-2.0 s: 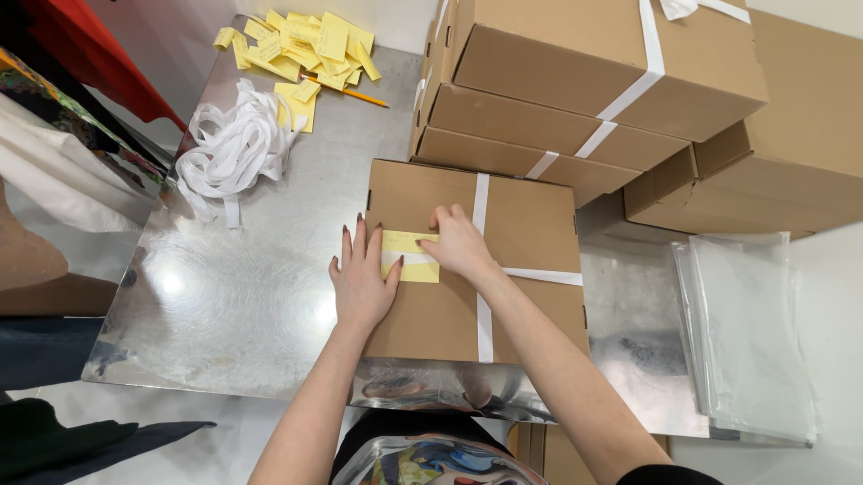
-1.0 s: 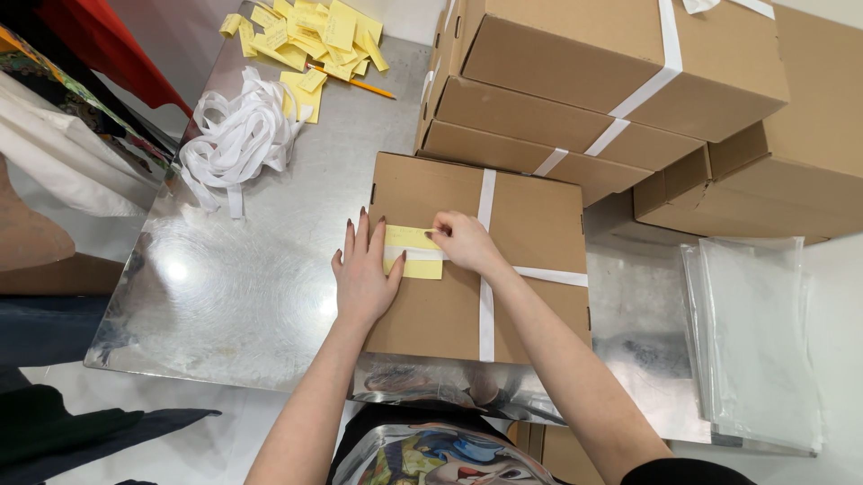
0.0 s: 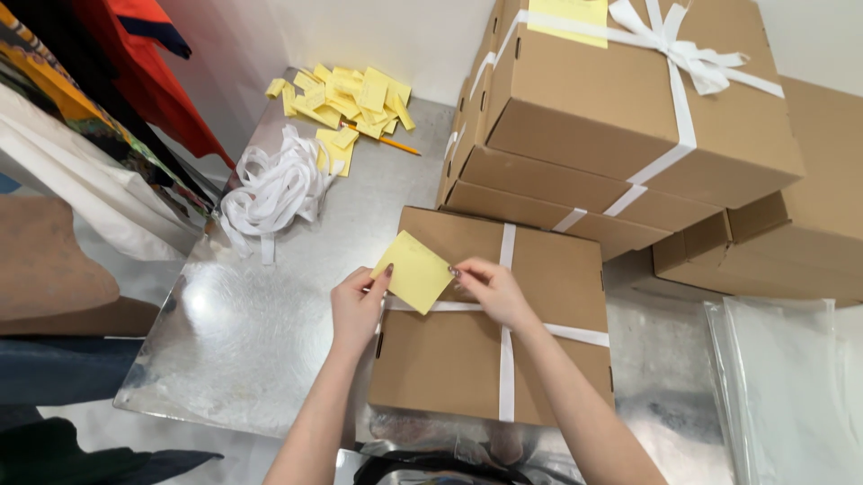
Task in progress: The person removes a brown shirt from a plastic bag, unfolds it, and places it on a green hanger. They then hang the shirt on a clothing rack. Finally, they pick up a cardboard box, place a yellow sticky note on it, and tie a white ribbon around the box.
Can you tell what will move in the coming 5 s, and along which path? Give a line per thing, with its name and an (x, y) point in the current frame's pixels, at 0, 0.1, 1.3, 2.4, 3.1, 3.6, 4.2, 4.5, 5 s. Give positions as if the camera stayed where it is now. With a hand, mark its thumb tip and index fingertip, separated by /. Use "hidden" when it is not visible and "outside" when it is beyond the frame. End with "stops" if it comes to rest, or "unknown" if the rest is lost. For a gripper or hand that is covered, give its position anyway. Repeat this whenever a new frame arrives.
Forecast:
yellow sticky note: (413, 272) (402, 266) (371, 103) stops
left hand: (387, 271)/(391, 281) (379, 265)/(381, 276) (391, 192)/(384, 188) (463, 307)/(449, 264) (466, 304)/(452, 266) (465, 304)/(452, 267) (464, 303)/(453, 267) (465, 303)/(456, 270) (496, 324)/(500, 314)
right hand: (456, 276)/(447, 274) (453, 280)/(444, 274) (454, 279)/(448, 270) (494, 281)/(492, 276) (512, 279)/(526, 284) (503, 308)/(503, 312) (533, 269)/(526, 269) (535, 279)/(539, 274) (517, 329)/(519, 325)

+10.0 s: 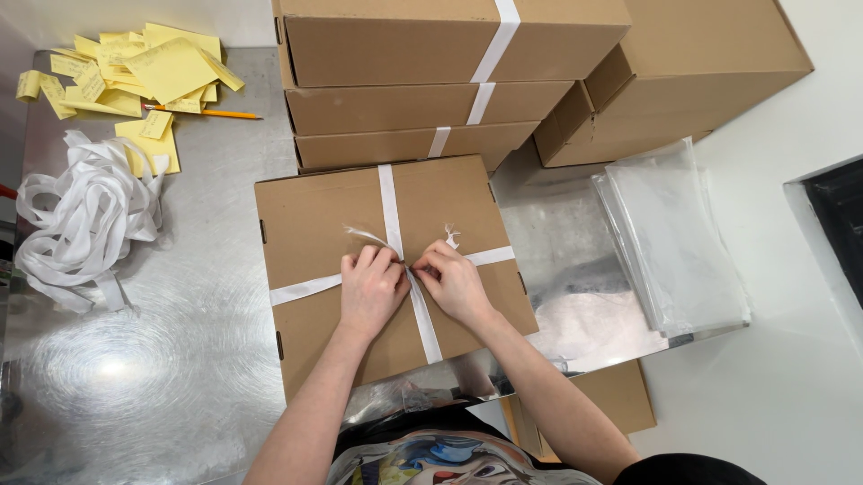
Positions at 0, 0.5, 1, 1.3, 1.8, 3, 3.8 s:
right hand: (421, 274)/(419, 271) (422, 276)/(421, 271) (425, 281)/(424, 275) (423, 282)/(424, 277) (423, 282)/(422, 277) (422, 285)/(422, 280) (420, 313)/(411, 299)

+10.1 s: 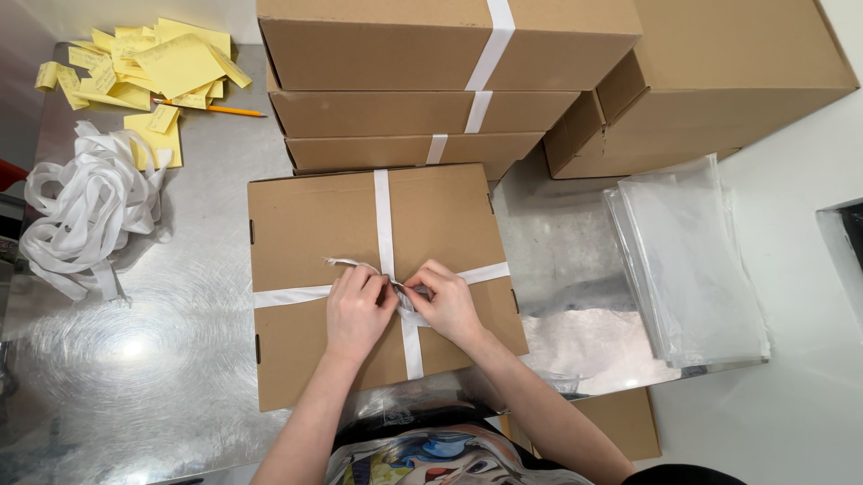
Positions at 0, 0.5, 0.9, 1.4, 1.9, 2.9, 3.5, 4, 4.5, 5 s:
flat brown cardboard box: (383, 275) (383, 275) (383, 275) (383, 275) (383, 275) (381, 279) (378, 282) (374, 286) stops
white ribbon: (394, 283) (394, 284) (396, 285) (399, 288) (399, 287) (395, 288) (389, 291) (380, 295) stops
left hand: (383, 286)/(385, 284) (392, 300)/(385, 291) (395, 297)/(384, 289) (392, 296)/(387, 285) (392, 295)/(386, 286) (388, 293)/(382, 293) (383, 294)/(376, 296) (376, 300)/(369, 299) stops
right hand: (408, 291)/(408, 288) (409, 293)/(407, 288) (410, 294)/(407, 288) (409, 294)/(409, 290) (410, 293)/(409, 290) (407, 296)/(409, 290) (403, 299)/(405, 293) (405, 297)/(401, 297) (399, 300)/(398, 297) (390, 300)/(380, 295)

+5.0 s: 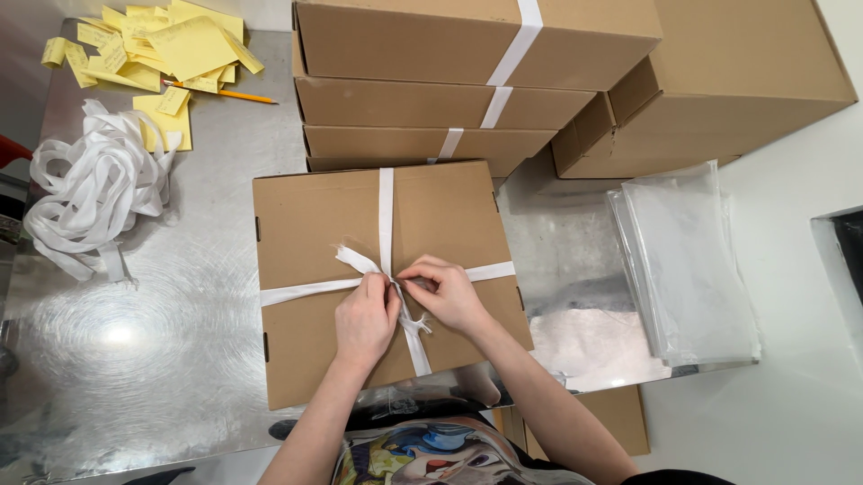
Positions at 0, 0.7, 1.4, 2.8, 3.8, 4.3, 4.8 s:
white ribbon: (392, 280) (392, 280) (386, 282) (375, 277) (376, 278) (381, 277) (383, 276)
left hand: (388, 287)/(385, 287) (382, 292)/(386, 280) (374, 285)/(378, 283) (369, 287)/(372, 279) (368, 285)/(371, 280) (369, 283)/(371, 280) (373, 292)/(372, 282)
right hand: (407, 285)/(398, 280) (406, 287)/(399, 283) (399, 286)/(392, 282) (387, 286)/(381, 282) (386, 281)/(387, 287) (394, 284)/(389, 283) (400, 282)/(395, 277)

